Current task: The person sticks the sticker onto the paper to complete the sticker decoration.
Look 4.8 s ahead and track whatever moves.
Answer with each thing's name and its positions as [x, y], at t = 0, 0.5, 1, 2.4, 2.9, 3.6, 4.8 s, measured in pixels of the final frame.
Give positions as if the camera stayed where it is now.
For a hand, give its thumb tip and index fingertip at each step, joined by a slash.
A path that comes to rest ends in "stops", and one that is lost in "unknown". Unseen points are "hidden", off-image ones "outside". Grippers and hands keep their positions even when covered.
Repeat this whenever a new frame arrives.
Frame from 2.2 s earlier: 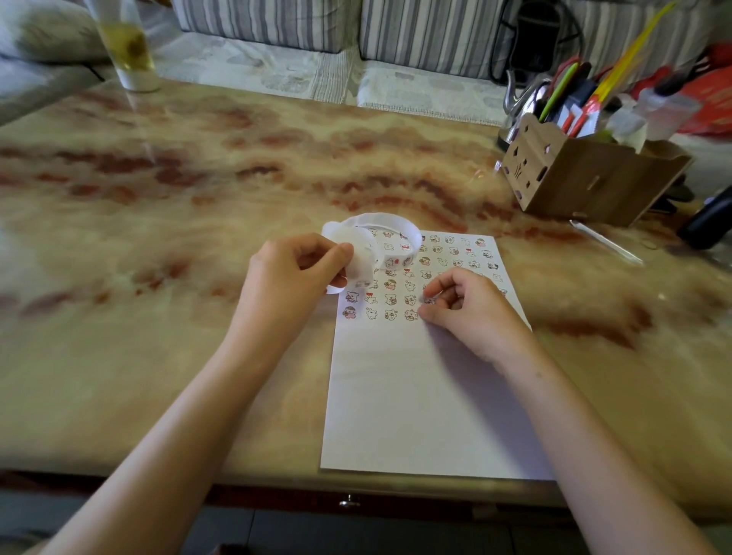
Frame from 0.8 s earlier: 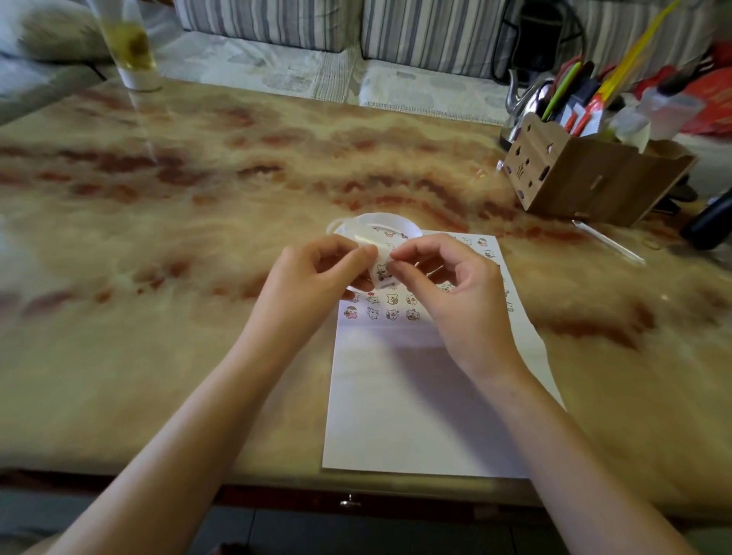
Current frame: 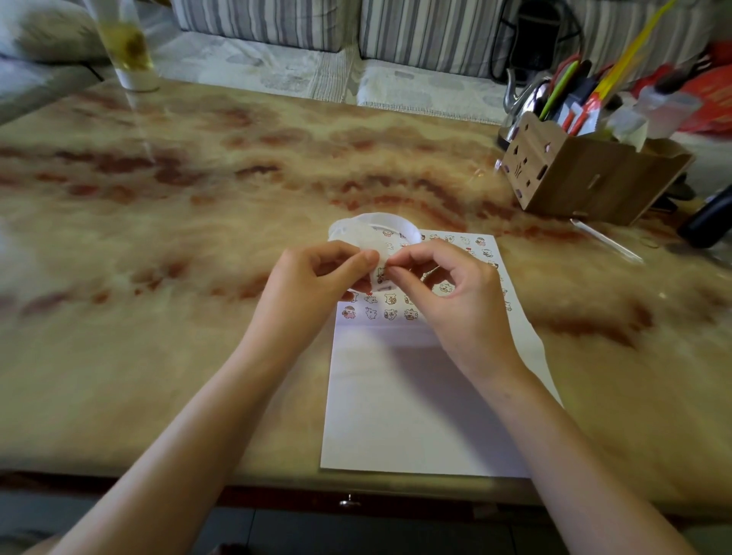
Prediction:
small cartoon sticker: [382, 276] [379, 276] [437, 273] [433, 314] stops
left hand: [372, 253]/[382, 264] [364, 250]/[373, 265] [348, 243]/[355, 263] [349, 246]/[356, 266] [351, 244]/[359, 265] [352, 245]/[360, 265] [355, 247]/[365, 266]
right hand: [388, 270]/[391, 265] [384, 273]/[387, 273] [437, 268]/[443, 270] [433, 312]/[431, 313] [435, 310]/[432, 310] [428, 309]/[443, 294] [428, 304]/[438, 297]

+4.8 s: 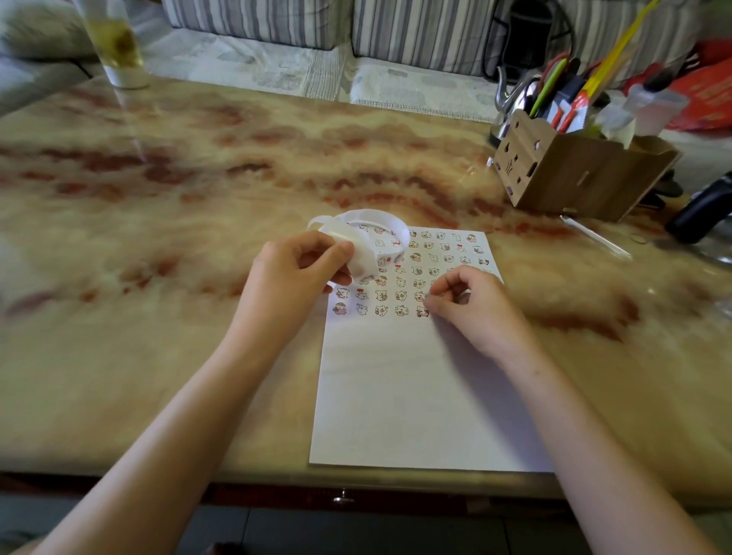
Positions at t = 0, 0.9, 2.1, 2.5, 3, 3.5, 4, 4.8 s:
small square cartoon sticker: hidden [371, 281] [380, 277] [378, 279] [447, 296] [443, 310] stops
left hand: [345, 244]/[355, 262] [348, 236]/[360, 252] [373, 255]/[384, 265] [365, 256]/[373, 268] [353, 252]/[360, 268] stops
right hand: [418, 300]/[428, 293] [377, 274]/[379, 266] [386, 270]/[386, 265] [383, 274]/[386, 276] [450, 292]/[450, 291] [444, 304]/[445, 307] [441, 305]/[443, 309] [436, 307]/[444, 306]

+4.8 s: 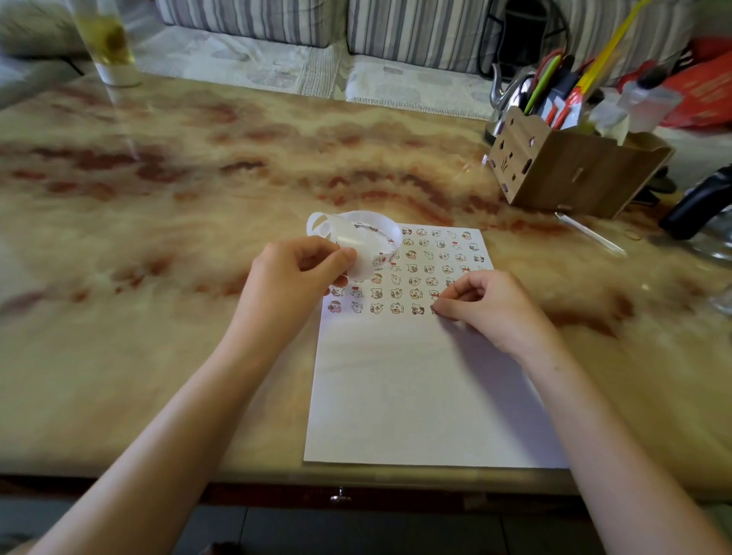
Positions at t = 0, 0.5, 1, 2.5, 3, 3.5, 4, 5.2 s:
small cartoon sticker: hidden hidden hidden [378, 276] [381, 278] [377, 277] [457, 279] [458, 308]
left hand: [345, 249]/[355, 263] [346, 248]/[354, 263] [345, 245]/[355, 262] [364, 256]/[373, 265] [369, 259]/[380, 269] [363, 257]/[374, 268] [352, 255]/[362, 268] [350, 254]/[360, 268]
right hand: [432, 305]/[439, 304] [443, 297]/[451, 288] [428, 310]/[448, 292] [385, 272]/[385, 264] [390, 269]/[388, 265] [387, 273]/[388, 272] [457, 272]/[458, 274] [456, 305]/[457, 306]

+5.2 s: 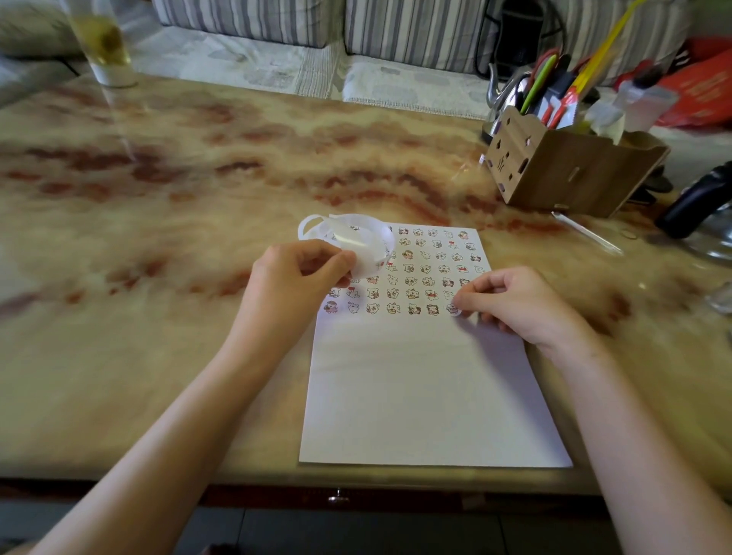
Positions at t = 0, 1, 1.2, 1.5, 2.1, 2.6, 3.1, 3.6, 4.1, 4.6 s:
small cartoon sticker: hidden hidden hidden hidden hidden [372, 272] [378, 268] [377, 276] [416, 261] [476, 309]
left hand: [346, 254]/[355, 268] [346, 254]/[355, 268] [348, 253]/[358, 268] [346, 251]/[358, 265] [346, 247]/[359, 264] [344, 237]/[356, 248] [367, 255]/[375, 262] [364, 257]/[374, 267] [349, 253]/[362, 265] [348, 256]/[360, 268]
right hand: [452, 305]/[454, 306] [452, 299]/[464, 287] [441, 307]/[462, 290] [443, 308]/[463, 290] [454, 297]/[463, 287] [375, 267]/[384, 252] [384, 261]/[382, 258] [383, 268]/[384, 268] [418, 259]/[425, 257] [473, 302]/[476, 303]

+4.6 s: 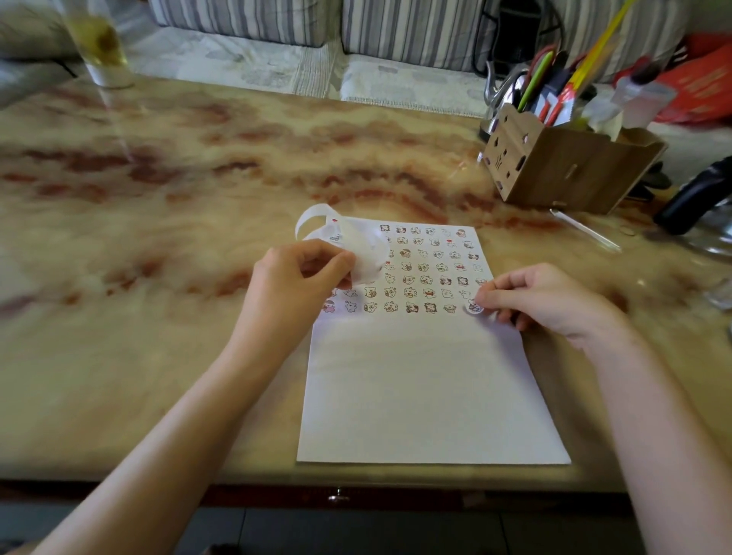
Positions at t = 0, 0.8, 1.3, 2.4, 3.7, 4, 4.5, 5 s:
small cartoon sticker: hidden hidden hidden hidden [379, 270] [381, 273] [378, 279] [494, 294]
left hand: [344, 255]/[357, 266] [345, 255]/[357, 268] [345, 254]/[357, 267] [343, 254]/[356, 267] [364, 255]/[375, 267] [366, 259]/[377, 269] [360, 255]/[371, 270] [349, 257]/[359, 270]
right hand: [471, 300]/[474, 301] [469, 303]/[470, 306] [467, 306]/[469, 305] [467, 303]/[477, 292] [386, 265]/[387, 259] [387, 269]/[388, 266] [386, 276]/[387, 274] [496, 286]/[497, 291]

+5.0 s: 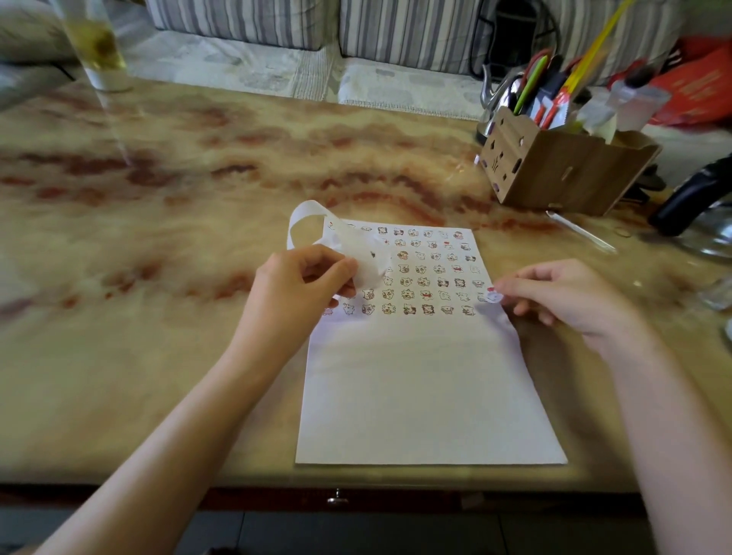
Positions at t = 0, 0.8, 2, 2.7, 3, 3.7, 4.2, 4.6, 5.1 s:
white sticker backing strip: [351, 243] [353, 244] [352, 245] [351, 244] [345, 236] [337, 227] [339, 231] [342, 236] [338, 237]
small cartoon sticker: [491, 295] [489, 310] [486, 310] [490, 310] hidden hidden hidden hidden hidden
left hand: [346, 260]/[357, 273] [349, 262]/[359, 276] [347, 261]/[358, 275] [343, 257]/[354, 271] [336, 243]/[349, 258] [350, 252]/[356, 260] [351, 253]/[354, 260] [347, 257]/[355, 263] [333, 252]/[339, 258]
right hand: [492, 288]/[494, 293] [487, 305]/[489, 308] [476, 309]/[496, 305] [495, 308]/[494, 307] [431, 255]/[432, 251] [370, 260]/[366, 251] [369, 263]/[367, 257] [361, 271]/[366, 268] [360, 269]/[362, 269]

